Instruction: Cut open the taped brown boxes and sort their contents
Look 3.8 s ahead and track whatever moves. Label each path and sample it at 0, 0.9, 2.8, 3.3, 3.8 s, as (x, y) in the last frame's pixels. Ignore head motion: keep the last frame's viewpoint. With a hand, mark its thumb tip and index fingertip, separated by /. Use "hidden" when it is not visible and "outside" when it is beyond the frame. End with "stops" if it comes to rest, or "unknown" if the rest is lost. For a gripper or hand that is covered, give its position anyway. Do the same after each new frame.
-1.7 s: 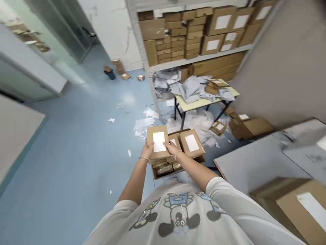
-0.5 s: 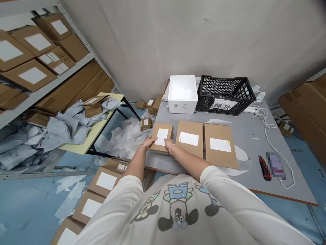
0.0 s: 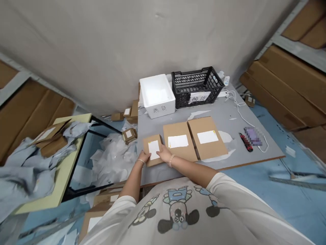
long brown box with shiny tape: (207, 138) (203, 137) (220, 133) (218, 132) (224, 132)
left hand: (153, 153)/(148, 150) (197, 139)/(190, 137) (204, 127)/(199, 130) (198, 139)/(198, 141) unknown
right hand: (157, 152)/(157, 145) (225, 139)/(222, 137) unknown

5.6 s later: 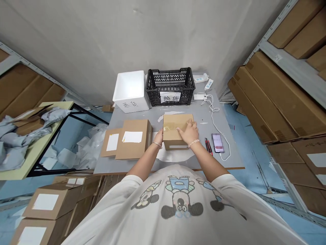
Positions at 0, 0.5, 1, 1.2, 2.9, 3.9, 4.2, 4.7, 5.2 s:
long brown box with shiny tape: (179, 131) (183, 130) (185, 131) (186, 131) (176, 133) (175, 131) (176, 132) (179, 136) (180, 138)
left hand: (164, 128)/(167, 130) (173, 126)/(173, 123) unknown
right hand: (178, 128)/(191, 120) (183, 126)/(189, 120) (197, 127)/(201, 120) (201, 128)/(203, 123) (189, 128)/(188, 129) (185, 128)/(185, 128) (188, 130)/(184, 132) (202, 131)/(198, 134) unknown

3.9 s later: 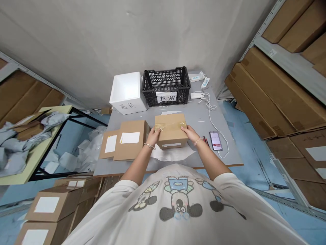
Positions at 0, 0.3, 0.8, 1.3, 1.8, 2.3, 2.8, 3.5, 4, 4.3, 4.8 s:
long brown box with shiny tape: (171, 130) (172, 131) (176, 135) (178, 137) (175, 136) (175, 136) (176, 136) stops
red and black utility knife: (205, 142) (205, 142) (205, 142) (205, 142) (205, 142) (209, 142) (210, 136) (147, 140) (119, 146) (112, 146) (113, 146)
left hand: (160, 129)/(160, 126) (159, 127)/(159, 122) (161, 135)/(155, 131) (160, 135)/(160, 137) (158, 136)/(158, 137) (157, 135)/(158, 136) unknown
right hand: (181, 127)/(181, 127) (184, 129)/(181, 131) (198, 129)/(195, 132) unknown

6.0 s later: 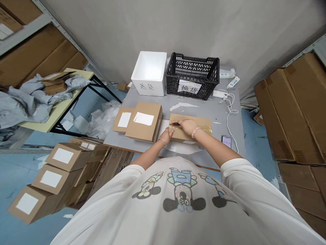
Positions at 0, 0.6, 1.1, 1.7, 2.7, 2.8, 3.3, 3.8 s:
red and black utility knife: (177, 124) (179, 124) (188, 127) (212, 131) (219, 132) (219, 132) (222, 134) (224, 140)
left hand: (173, 131)/(170, 129) (173, 131)/(170, 128) (173, 131)/(171, 128) (172, 131)/(170, 129) (202, 143)/(203, 121) (203, 145)/(204, 122) unknown
right hand: (180, 126)/(180, 125) (183, 126)/(182, 126) (192, 128)/(191, 127) (214, 133)/(212, 131) (219, 134)/(218, 130) (219, 134)/(217, 130) (222, 136)/(218, 133) (225, 141)/(221, 137)

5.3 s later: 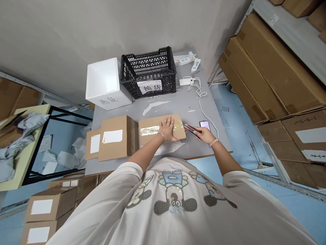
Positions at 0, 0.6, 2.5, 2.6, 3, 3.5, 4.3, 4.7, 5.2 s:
long brown box with shiny tape: hidden (162, 129) (158, 125) (158, 125) (158, 126) (160, 125) (157, 124) stops
red and black utility knife: (193, 130) (195, 139) (164, 118) (164, 118) (165, 117) (177, 142) (177, 111) (185, 120) (183, 121)
right hand: (194, 132)/(191, 127) (197, 141)/(194, 137) (164, 122)/(165, 122) (164, 122)/(165, 121) (163, 120)/(165, 121) (177, 139)/(176, 142) (176, 108)/(176, 111) (182, 119)/(183, 119) (183, 123)/(180, 118)

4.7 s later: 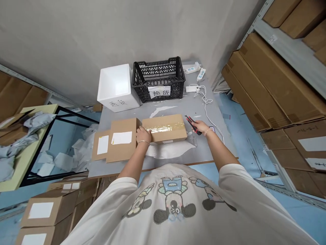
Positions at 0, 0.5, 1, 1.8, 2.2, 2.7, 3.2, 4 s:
red and black utility knife: (193, 125) (191, 125) (194, 126) (191, 123) (194, 125) (195, 129) (194, 138) (194, 139)
right hand: (191, 123)/(191, 124) (191, 127)/(189, 122) (194, 128)/(190, 124) (191, 124)/(188, 120) (194, 127)/(189, 123) (195, 130)/(191, 126) (194, 136)/(192, 131) (193, 137)/(192, 132)

